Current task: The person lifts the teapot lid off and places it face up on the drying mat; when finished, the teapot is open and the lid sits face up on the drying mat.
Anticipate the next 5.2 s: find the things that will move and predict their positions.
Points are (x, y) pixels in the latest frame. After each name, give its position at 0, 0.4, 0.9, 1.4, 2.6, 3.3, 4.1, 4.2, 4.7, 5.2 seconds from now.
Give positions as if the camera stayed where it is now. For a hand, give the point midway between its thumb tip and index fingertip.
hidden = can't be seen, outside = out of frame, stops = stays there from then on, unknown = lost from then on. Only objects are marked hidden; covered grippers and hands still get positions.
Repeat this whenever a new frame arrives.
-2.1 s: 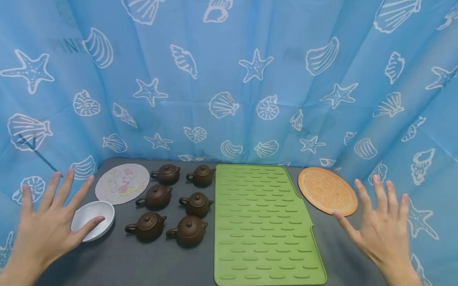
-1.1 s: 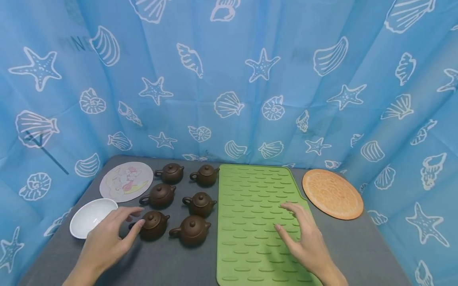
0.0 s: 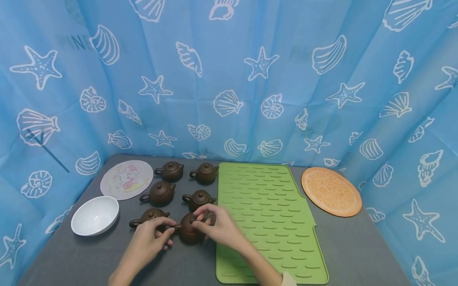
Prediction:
brown clay teapot lid: (191, 223) (191, 222) (191, 221) (197, 218) (230, 222) (230, 229) stops
left hand: (180, 228) (180, 227) (180, 228) (179, 228) (179, 228) (179, 228) (181, 221) (182, 218) (193, 206) (192, 194)
right hand: (197, 220) (195, 221) (195, 221) (203, 216) (231, 222) (232, 230) (232, 220) (232, 216) (217, 205) (204, 195)

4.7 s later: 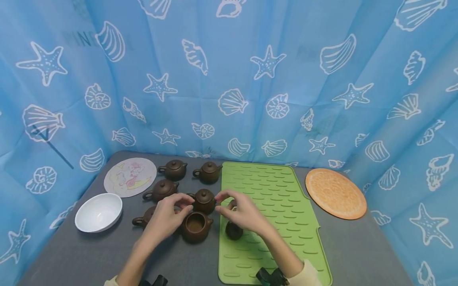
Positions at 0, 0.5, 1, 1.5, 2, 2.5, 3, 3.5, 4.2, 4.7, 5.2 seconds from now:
brown clay teapot lid: (204, 196) (202, 196) (202, 196) (203, 194) (212, 200) (234, 204) (249, 220) (255, 227) (255, 231) stops
left hand: (197, 205) (195, 193) stops
right hand: (220, 205) (208, 195) (207, 194) (208, 193) (218, 200) (241, 202) (254, 217) (256, 227) (257, 233) (257, 234) (260, 224)

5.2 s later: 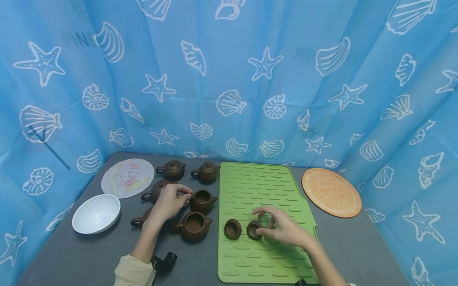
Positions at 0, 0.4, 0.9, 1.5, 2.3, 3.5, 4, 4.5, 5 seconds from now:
brown clay teapot lid: (207, 168) (207, 168) (207, 168) (206, 167) (210, 168) (256, 199) (272, 214) (278, 228) (276, 230)
left hand: (195, 194) (196, 186) (201, 173) stops
right hand: (258, 223) (249, 204) (227, 179) (212, 166) (216, 166) (263, 197) (277, 213) (279, 228) (276, 232)

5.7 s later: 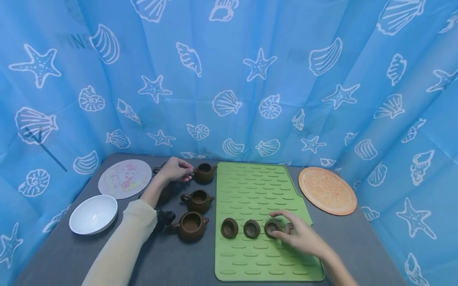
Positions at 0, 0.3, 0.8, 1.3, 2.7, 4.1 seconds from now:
left hand: (197, 169) (194, 169) (184, 167) (164, 163) (159, 168) (159, 168)
right hand: (274, 225) (268, 217) (244, 207) (222, 192) (174, 164) (180, 157)

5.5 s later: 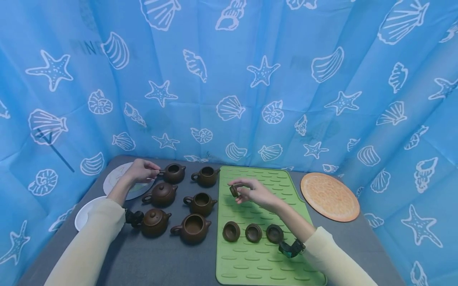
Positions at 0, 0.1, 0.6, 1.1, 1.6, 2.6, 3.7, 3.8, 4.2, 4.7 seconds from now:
brown clay teapot lid: (162, 190) (162, 190) (162, 190) (162, 190) (162, 190) (162, 190) (160, 191) (160, 190) (161, 189) (176, 184)
left hand: (163, 171) (163, 171) (163, 171) (162, 172) (159, 176) (153, 192) stops
right hand: (237, 187) (237, 188) (238, 198) (234, 197) (233, 197) (212, 186) (165, 186) (164, 186) (165, 185) (181, 181)

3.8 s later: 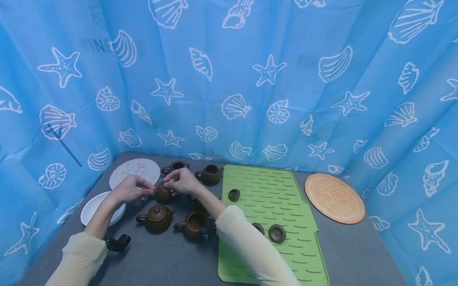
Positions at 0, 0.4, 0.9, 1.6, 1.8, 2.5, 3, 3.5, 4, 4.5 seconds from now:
brown clay teapot lid: (165, 188) (166, 186) (180, 181) (227, 185) (234, 186) (246, 187) (251, 194) stops
right hand: (169, 183) (170, 182) (186, 179) (234, 182) (241, 184) (251, 183) (256, 191) stops

